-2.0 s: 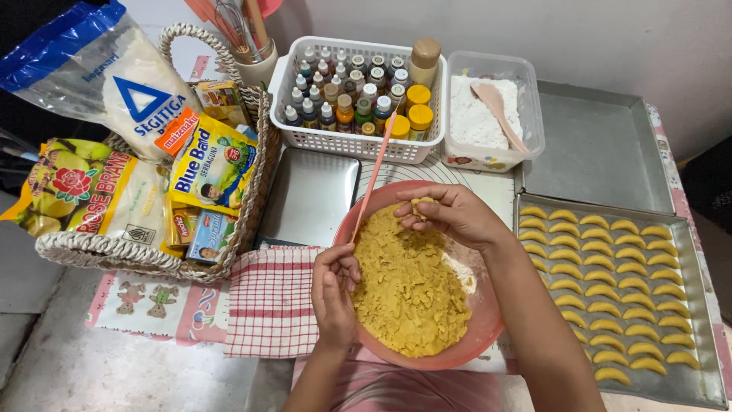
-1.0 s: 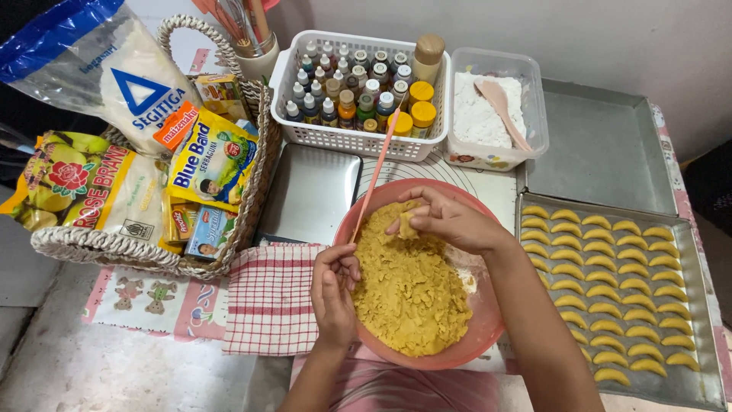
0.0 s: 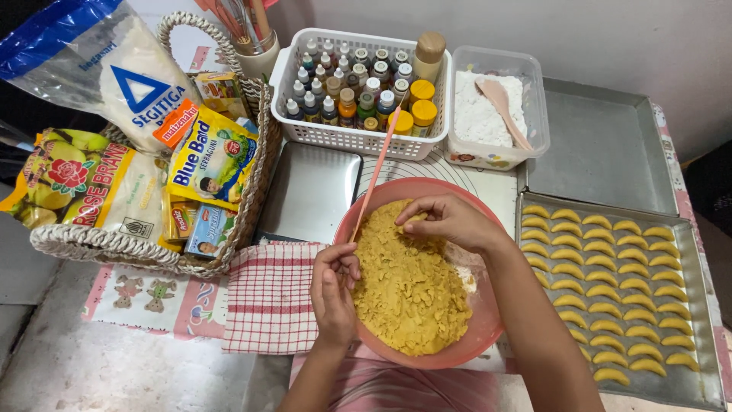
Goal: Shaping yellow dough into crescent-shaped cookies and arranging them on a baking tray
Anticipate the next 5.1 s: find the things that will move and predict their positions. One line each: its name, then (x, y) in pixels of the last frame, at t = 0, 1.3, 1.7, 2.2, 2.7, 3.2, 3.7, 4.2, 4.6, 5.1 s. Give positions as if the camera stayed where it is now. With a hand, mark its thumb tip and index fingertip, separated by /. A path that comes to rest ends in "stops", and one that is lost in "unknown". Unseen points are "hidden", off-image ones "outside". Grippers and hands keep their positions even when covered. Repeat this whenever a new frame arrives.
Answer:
small piece of yellow dough: (409, 227) (407, 233) (405, 245) (394, 299) (395, 305) (387, 308) hidden hidden hidden hidden
left hand: (327, 270)/(352, 248) (328, 271)/(353, 248) (350, 259)/(370, 241) (374, 257)/(398, 239) (377, 263)/(399, 246) (374, 267)/(386, 252) (381, 293)/(409, 257) (377, 285)/(417, 240) (373, 279)/(437, 238) (369, 287)/(422, 238)
right hand: (405, 228)/(398, 225) (400, 235)/(394, 237) (417, 250)/(403, 230) (426, 325)/(426, 285) (421, 353)/(416, 331) (440, 346)/(434, 323) (403, 360)/(386, 271) (369, 389)/(338, 347) (382, 409)/(337, 329) (369, 401)/(329, 325)

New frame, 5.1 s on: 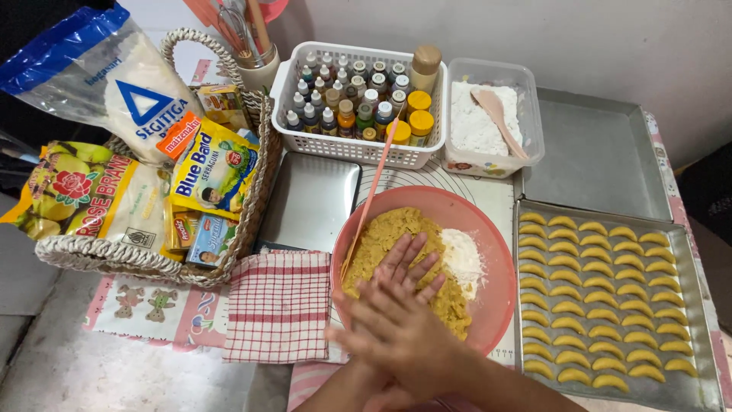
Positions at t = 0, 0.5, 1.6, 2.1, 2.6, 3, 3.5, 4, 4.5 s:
small piece of yellow dough: hidden (406, 318) hidden (420, 330) (418, 325) (416, 321) (414, 316) (416, 323) (410, 323)
left hand: (369, 292)/(421, 244) (391, 263)/(435, 245) (392, 261)/(434, 239) (393, 296)/(426, 247) (406, 274)/(444, 251) (397, 268)/(444, 247) (390, 264)/(435, 246) (380, 269)/(431, 242) (370, 280)/(419, 243)
right hand: (371, 405)/(331, 330) (429, 335)/(390, 241) (396, 383)/(390, 320) (441, 352)/(393, 246) (383, 371)/(340, 326) (394, 353)/(380, 265) (447, 330)/(406, 241) (476, 319)/(435, 232) (399, 353)/(391, 247)

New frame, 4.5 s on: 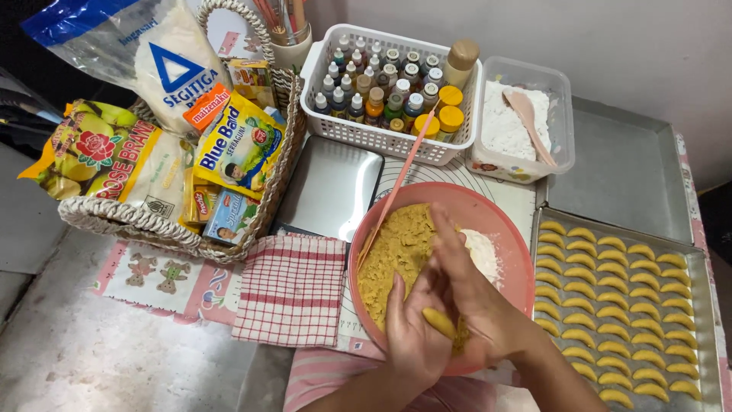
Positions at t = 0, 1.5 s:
small piece of yellow dough: (439, 323) (421, 340)
left hand: (397, 275)/(449, 243) (373, 351)/(381, 264)
right hand: (429, 352)/(431, 245) (416, 348)/(419, 322)

